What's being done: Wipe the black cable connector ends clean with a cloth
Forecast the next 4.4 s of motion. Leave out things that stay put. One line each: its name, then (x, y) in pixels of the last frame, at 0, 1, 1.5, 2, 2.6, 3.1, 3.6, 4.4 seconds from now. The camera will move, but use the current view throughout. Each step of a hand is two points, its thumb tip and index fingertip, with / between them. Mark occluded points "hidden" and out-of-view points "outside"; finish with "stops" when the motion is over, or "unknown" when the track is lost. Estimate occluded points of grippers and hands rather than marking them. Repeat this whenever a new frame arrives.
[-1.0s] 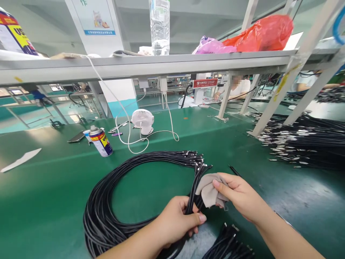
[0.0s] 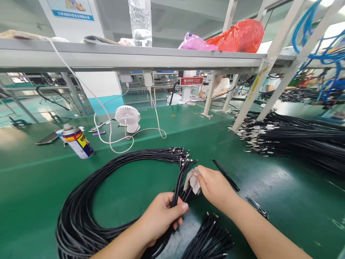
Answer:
bundle of black cables: (176, 196) (177, 191) (178, 191) (176, 191) (175, 189) (175, 188) (176, 190) (178, 191)
left hand: (192, 204)/(184, 210) (189, 197)/(186, 209) (190, 198)/(187, 210) (190, 196)/(185, 208) (188, 193)/(184, 205) (189, 194)/(183, 205) (189, 196)/(184, 207) (191, 197)/(185, 209)
right hand: (196, 173)/(201, 181) (192, 183)/(194, 181) (193, 190)/(197, 188) (198, 191)/(195, 192) (197, 185)/(200, 187) (195, 183)/(198, 182) (195, 183)/(199, 182) (199, 173)/(195, 178)

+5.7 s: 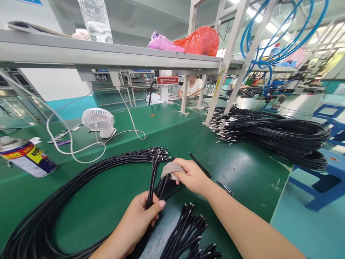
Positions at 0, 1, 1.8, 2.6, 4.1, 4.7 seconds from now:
grey cleaning cloth: (171, 170) (179, 163) (180, 169) (181, 160) (175, 170) (174, 171)
bundle of black cables: (153, 193) (160, 195) (160, 195) (153, 191) stops
left hand: (168, 199)/(158, 207) (171, 206)/(174, 209) (171, 202)/(167, 222) (166, 196)/(165, 206) stops
right hand: (173, 172)/(171, 177) (178, 163)/(175, 167) (174, 174)/(176, 176) (186, 152)/(176, 162) (173, 174)/(174, 173) (171, 174)/(173, 175)

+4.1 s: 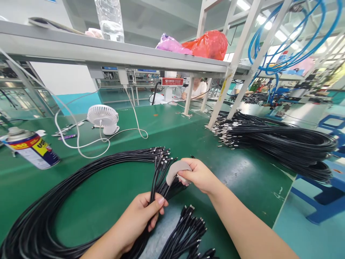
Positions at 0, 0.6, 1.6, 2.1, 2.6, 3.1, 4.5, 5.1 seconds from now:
grey cleaning cloth: (177, 170) (177, 171) (178, 173) (176, 177) (179, 173) (182, 171) (174, 177) (174, 185)
left hand: (168, 195)/(167, 206) (167, 195)/(166, 206) (168, 196)/(166, 207) (169, 194)/(165, 206) (168, 193)/(165, 205) (169, 196)/(164, 210) (170, 201)/(160, 206) (169, 200)/(159, 206)
right hand: (175, 174)/(176, 173) (173, 174)/(175, 175) (175, 174)/(175, 171) (175, 178)/(176, 177) (176, 177)/(177, 176) (177, 175)/(179, 178) (172, 181)/(175, 177) (175, 191)/(180, 184)

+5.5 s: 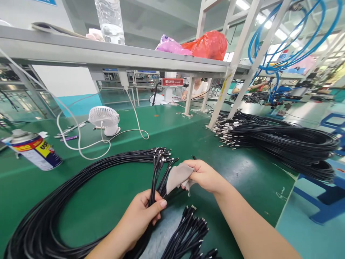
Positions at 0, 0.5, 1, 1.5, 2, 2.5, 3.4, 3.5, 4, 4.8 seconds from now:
grey cleaning cloth: (178, 176) (183, 175) (180, 169) (180, 167) (184, 159) (182, 178) (177, 190) (180, 187) (182, 177) (185, 172)
bundle of black cables: (154, 191) (154, 191) (154, 188) (159, 189) (162, 189) (161, 191) (157, 190) stops
left hand: (171, 199)/(161, 206) (170, 200)/(161, 207) (166, 193)/(166, 194) (168, 200)/(172, 199) (169, 197)/(172, 205) (172, 196)/(172, 207) (169, 195)/(164, 206) (169, 196)/(165, 206) (168, 193)/(165, 201) (167, 194)/(165, 203)
right hand: (185, 180)/(179, 178) (183, 178)/(187, 173) (180, 169)/(179, 167) (183, 167)/(180, 170) (188, 161)/(182, 162) (182, 178)/(177, 183) (175, 194)/(181, 194) (178, 192)/(182, 195) (180, 180)/(173, 183) (183, 176)/(181, 172)

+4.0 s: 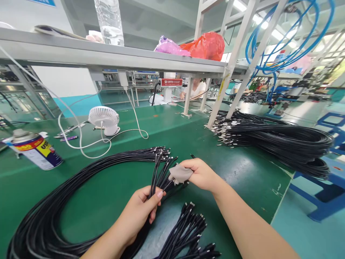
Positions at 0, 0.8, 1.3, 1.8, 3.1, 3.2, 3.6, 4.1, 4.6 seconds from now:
right hand: (178, 177)/(172, 180) (181, 174)/(180, 170) (178, 175)/(174, 175) (177, 173)/(173, 172) (181, 173)/(174, 172) (181, 176)/(175, 172) (177, 181)/(176, 184) (177, 180)/(179, 180) (177, 171)/(174, 172)

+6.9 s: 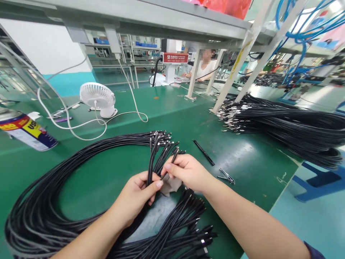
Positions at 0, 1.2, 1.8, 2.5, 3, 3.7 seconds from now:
grey cleaning cloth: (171, 185) (176, 194) (169, 191) (165, 183) stops
bundle of black cables: (154, 170) (159, 178) (159, 169) (154, 169) (155, 169) (154, 173)
left hand: (166, 180)/(160, 185) (170, 191)/(172, 198) (162, 178)/(164, 202) (160, 177)/(162, 190) (159, 175)/(163, 184) (167, 185)/(168, 188)
right hand: (163, 165)/(163, 174) (160, 171)/(158, 168) (155, 178)/(165, 181) (156, 172)/(161, 180) (160, 165)/(165, 173) (161, 171)/(160, 176)

